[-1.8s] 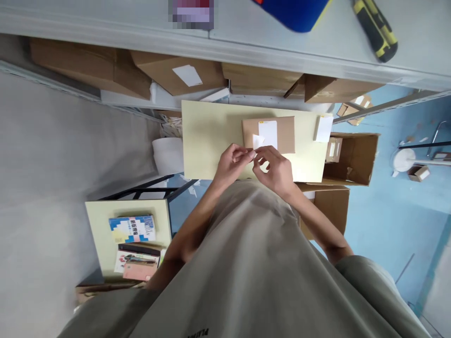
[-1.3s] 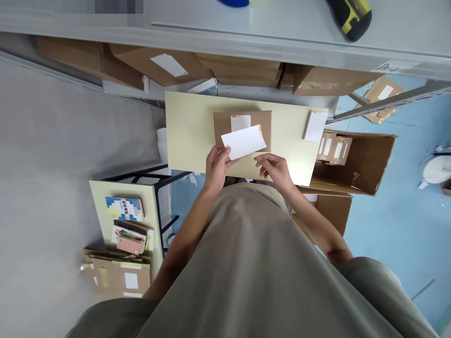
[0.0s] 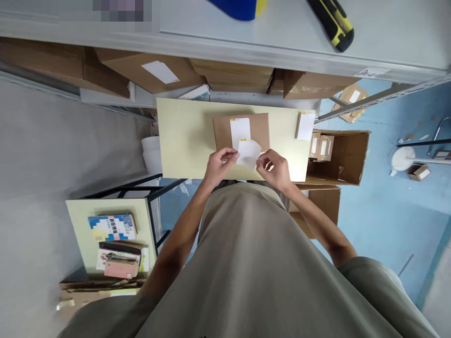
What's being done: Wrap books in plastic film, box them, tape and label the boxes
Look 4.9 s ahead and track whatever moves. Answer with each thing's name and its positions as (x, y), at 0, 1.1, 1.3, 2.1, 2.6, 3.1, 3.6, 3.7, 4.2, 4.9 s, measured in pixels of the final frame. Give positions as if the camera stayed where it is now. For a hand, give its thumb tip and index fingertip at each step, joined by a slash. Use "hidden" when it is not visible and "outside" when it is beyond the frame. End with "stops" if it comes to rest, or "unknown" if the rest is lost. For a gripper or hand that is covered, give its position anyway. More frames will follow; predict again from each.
white shipping label: (248, 153) (241, 134) stops
left hand: (240, 153)/(236, 155) (231, 135)/(232, 136) stops
right hand: (254, 161)/(259, 164) (244, 131)/(250, 132) (244, 130)/(250, 133) (244, 132)/(250, 133) (246, 129)/(248, 133) (248, 130)/(247, 132) unknown

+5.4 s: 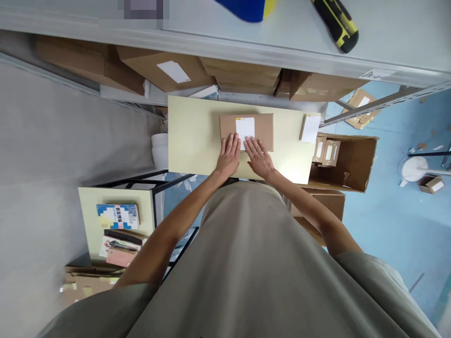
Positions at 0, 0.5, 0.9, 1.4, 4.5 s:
small sealed cardboard box: (247, 132) (247, 132) (247, 132) (247, 134) (374, 158)
white shipping label: (245, 132) (245, 132) (245, 132) (246, 118) hidden
left hand: (239, 162)/(241, 138) (243, 156)/(241, 135) (235, 161)/(220, 139) (230, 148)/(228, 145) (378, 149)/(383, 140)
right hand: (248, 161)/(243, 141) (243, 154)/(241, 129) (264, 163)/(271, 142) (274, 148)/(274, 132) unknown

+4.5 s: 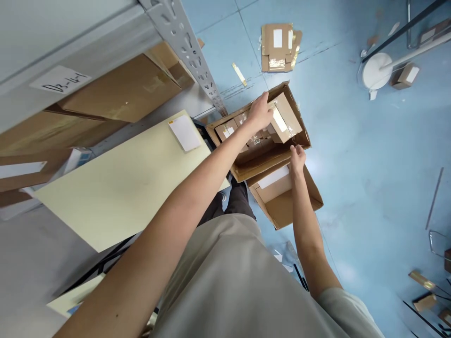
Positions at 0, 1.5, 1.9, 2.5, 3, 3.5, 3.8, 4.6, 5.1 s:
blue and white textbook: (92, 312) (92, 312) (92, 312) (92, 312) (92, 312) (92, 312) (92, 312) (98, 301) outside
pink notebook: (124, 334) (124, 334) (124, 334) (124, 334) outside (123, 327) (120, 330) outside outside
left hand: (274, 109)/(275, 94) outside outside outside outside (120, 332)/(123, 332) outside/(124, 337) outside outside

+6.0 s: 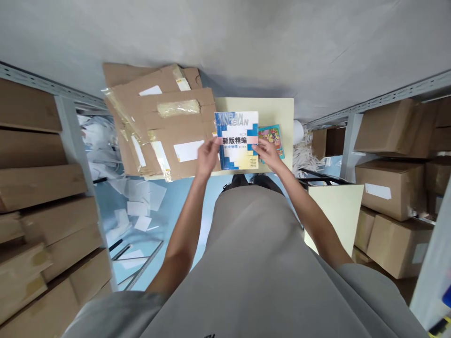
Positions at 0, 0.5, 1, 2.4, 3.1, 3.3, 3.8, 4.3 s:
blue and white textbook: (237, 141) (223, 145) (222, 143) (364, 236) (383, 252) (389, 256) (386, 267) (398, 268)
left hand: (217, 138)/(218, 140) (198, 149)/(193, 139) (209, 150)/(196, 138) (360, 229)/(342, 218) (375, 257)/(361, 247) (374, 263)/(367, 251) (388, 265)/(368, 249) (380, 273)/(375, 267)
right hand: (250, 145)/(245, 142) (231, 144)/(232, 145) (229, 143)/(231, 144) (368, 254)/(356, 238) (379, 260)/(371, 248) (384, 261)/(370, 251) (391, 280)/(378, 264) (397, 276)/(381, 257)

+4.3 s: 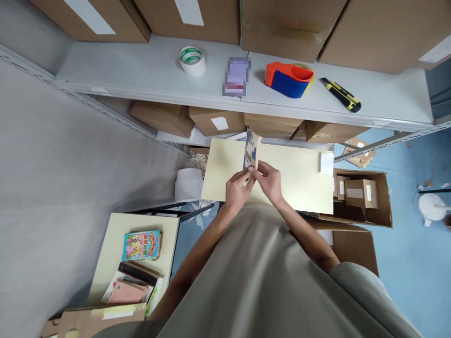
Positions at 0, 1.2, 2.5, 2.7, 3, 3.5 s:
blue and white textbook: (252, 153) (247, 151) (252, 175) (254, 170) (249, 168) (245, 163)
left hand: (257, 175)/(259, 170) (248, 169)/(247, 160) (233, 170)/(235, 163) (233, 171)/(234, 158) (234, 169)/(235, 169) (227, 163)/(230, 165)
right hand: (250, 165)/(249, 161) (248, 158)/(245, 155) (272, 171)/(268, 161) (275, 164)/(273, 153) (271, 166)/(270, 165) (269, 164)/(265, 170)

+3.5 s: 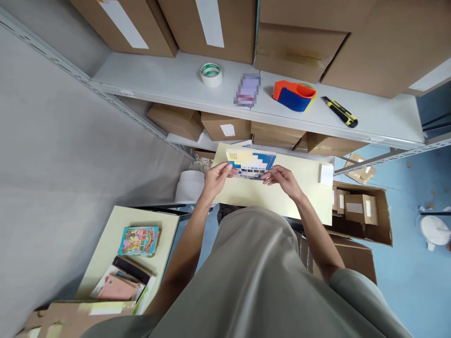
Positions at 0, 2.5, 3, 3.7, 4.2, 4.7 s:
blue and white textbook: (250, 164) hidden hidden (232, 166) stops
translucent white wrapping sheet: hidden (215, 188) (214, 191) (188, 180) (156, 175) (179, 165)
left hand: (233, 164)/(235, 168) (216, 193)/(217, 193) unknown
right hand: (271, 167)/(268, 174) (220, 185)/(221, 183) (220, 188)/(222, 188) (179, 179)/(183, 177) (145, 167)/(159, 164) (184, 145)/(193, 145)

